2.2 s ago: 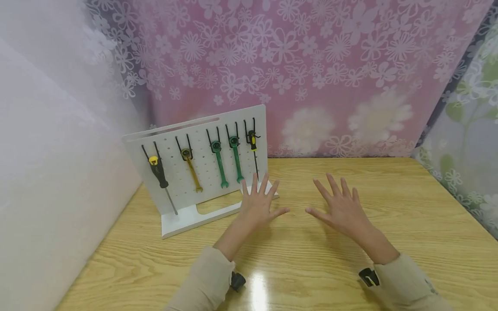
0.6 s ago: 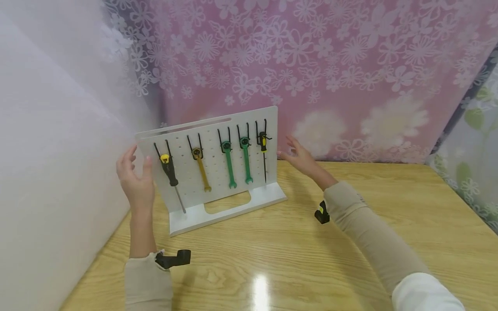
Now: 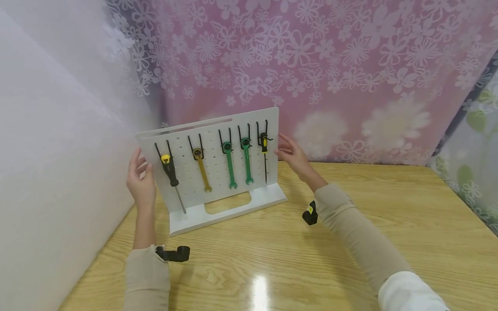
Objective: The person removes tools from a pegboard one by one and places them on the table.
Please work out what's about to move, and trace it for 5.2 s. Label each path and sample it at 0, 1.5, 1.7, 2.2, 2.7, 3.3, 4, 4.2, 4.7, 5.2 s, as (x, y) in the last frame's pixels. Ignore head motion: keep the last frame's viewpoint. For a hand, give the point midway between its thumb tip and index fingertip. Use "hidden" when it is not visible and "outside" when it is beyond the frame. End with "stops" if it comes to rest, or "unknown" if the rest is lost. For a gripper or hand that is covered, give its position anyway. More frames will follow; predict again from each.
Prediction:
white pegboard stand: (217, 170) (229, 172) (233, 172) (239, 172) (246, 174) (254, 176) (262, 178) (264, 178) stops
left hand: (152, 156) (163, 153) (167, 152) (174, 151) (180, 148) (189, 147) (197, 147) stops
right hand: (283, 142) (296, 148) (300, 149) (307, 152) (315, 157) (325, 162) (335, 167) (337, 168) stops

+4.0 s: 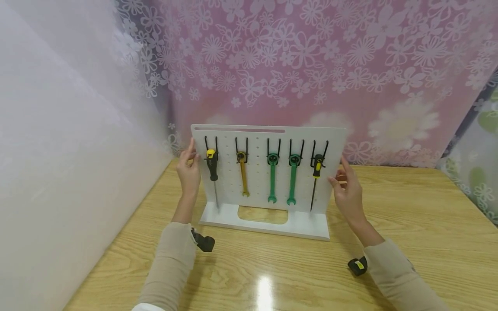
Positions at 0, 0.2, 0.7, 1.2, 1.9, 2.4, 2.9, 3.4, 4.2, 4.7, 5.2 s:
left hand: (202, 147) (203, 147) (205, 147) (206, 148) (205, 148) (206, 155) (215, 163) stops
right hand: (339, 168) (341, 169) (344, 169) (344, 169) (346, 170) (341, 179) (294, 188) (252, 191) (229, 202) (227, 206) (225, 210)

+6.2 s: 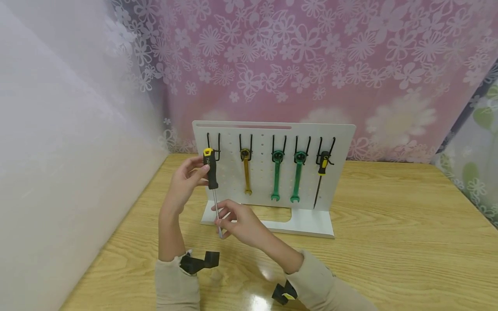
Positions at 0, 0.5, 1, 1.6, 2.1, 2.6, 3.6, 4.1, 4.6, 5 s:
large black and yellow screwdriver: (213, 187) (215, 188) (242, 190) (294, 201) (321, 211) (345, 221) (354, 227) (347, 233) (345, 236) (345, 236)
left hand: (213, 163) (216, 161) (244, 163) (295, 175) (324, 186) (350, 195) (356, 203) (349, 212) (346, 215) (344, 217)
right hand: (219, 216) (221, 218) (245, 219) (294, 228) (322, 233) (349, 234) (359, 236) (353, 240) stops

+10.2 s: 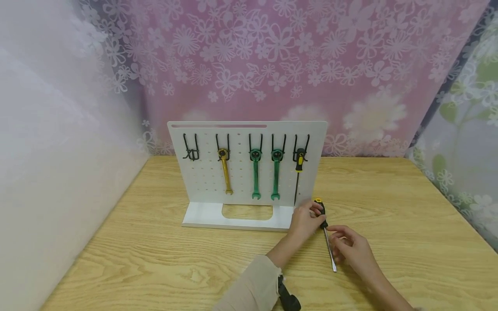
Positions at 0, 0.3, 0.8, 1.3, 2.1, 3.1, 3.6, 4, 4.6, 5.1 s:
gold combination wrench: (226, 172) (226, 172) (226, 172) (226, 172) (226, 172) (229, 174) (228, 178) (227, 183) (228, 187) (230, 189)
left hand: (328, 212) (329, 213) (317, 205) (277, 185) (233, 168) (231, 168) (230, 170) (229, 174) (229, 178) (232, 181)
right hand: (333, 232) (333, 228) (327, 222) (310, 206) (260, 189) (234, 191) (233, 197) (232, 202) (233, 207) (235, 209)

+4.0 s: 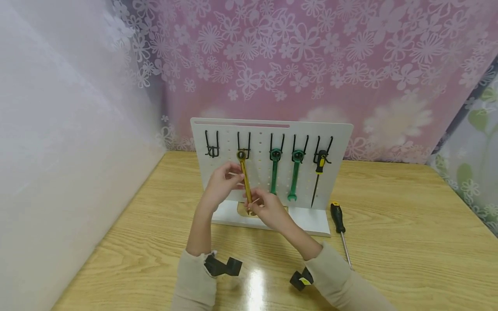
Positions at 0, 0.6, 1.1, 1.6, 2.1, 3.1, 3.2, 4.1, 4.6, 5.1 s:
gold combination wrench: (246, 181) (248, 186) (250, 188) (270, 188) (292, 194) (327, 205) (330, 206) (349, 211) (356, 214) (360, 219)
left hand: (249, 173) (250, 176) (254, 180) (275, 181) (297, 188) (332, 198) (336, 198) (355, 203) (361, 204) (363, 207)
right hand: (251, 201) (252, 206) (255, 208) (274, 210) (295, 215) (329, 225) (331, 226) (347, 230) (360, 225) (367, 226)

